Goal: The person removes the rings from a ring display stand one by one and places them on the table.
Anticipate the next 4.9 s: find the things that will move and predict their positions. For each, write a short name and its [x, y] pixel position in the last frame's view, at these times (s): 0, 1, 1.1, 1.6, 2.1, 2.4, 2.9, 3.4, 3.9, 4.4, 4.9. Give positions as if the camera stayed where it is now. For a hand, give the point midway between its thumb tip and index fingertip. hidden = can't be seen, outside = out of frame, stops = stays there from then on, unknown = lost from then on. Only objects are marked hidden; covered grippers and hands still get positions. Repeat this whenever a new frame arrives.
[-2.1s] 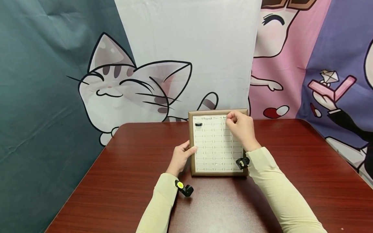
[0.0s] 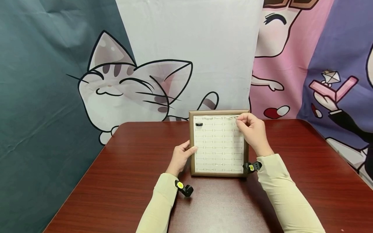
thin silver ring: [235, 118] [265, 145] [267, 148] [274, 159] [276, 169] [275, 172] stops
right hand: [238, 121] [268, 148] [270, 151] [278, 163] [279, 174] [278, 176] [278, 178] [277, 179] [276, 179] [273, 174] [261, 153]

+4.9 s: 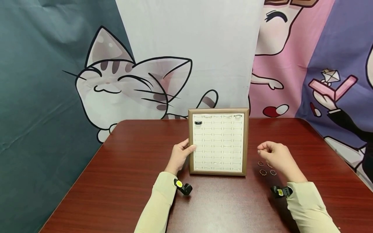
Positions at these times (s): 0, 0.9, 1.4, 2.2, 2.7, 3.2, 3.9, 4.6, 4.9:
white ring: [238, 116] [238, 116] [238, 116] [237, 116] [237, 116] [238, 116] [245, 128] [255, 152] [258, 165]
right hand: [260, 152] [244, 121] [242, 118] [241, 119] [242, 118] [243, 119] [250, 130] [259, 157] [262, 172]

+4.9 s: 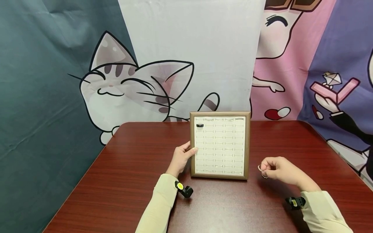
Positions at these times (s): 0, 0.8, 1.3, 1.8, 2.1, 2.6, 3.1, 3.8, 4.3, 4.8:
white ring: [260, 168] [267, 185] [268, 187] [268, 186] [269, 186] [269, 187] hidden hidden hidden hidden
right hand: [264, 174] [272, 190] [273, 192] [272, 192] [272, 191] [259, 170] [237, 150] [209, 133] [202, 128] [201, 127]

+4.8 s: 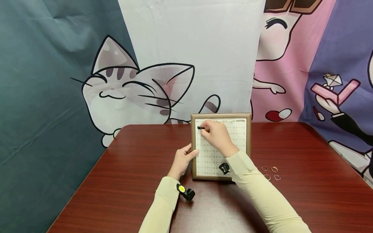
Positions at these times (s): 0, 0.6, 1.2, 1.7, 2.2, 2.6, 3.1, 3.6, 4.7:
wide black ring: [200, 127] [200, 128] [200, 128] [200, 128] [200, 128] [201, 128] [217, 127] [240, 134] [271, 172]
right hand: [202, 129] [202, 129] [203, 130] [203, 130] [203, 130] [204, 130] [219, 130] [243, 137] [276, 178]

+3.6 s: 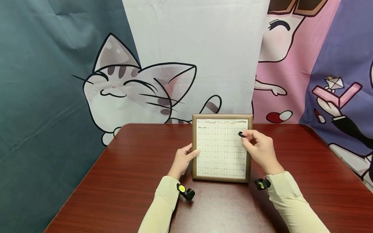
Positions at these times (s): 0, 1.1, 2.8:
wide black ring: [241, 135] [272, 173] hidden
right hand: [245, 138] [277, 179] unknown

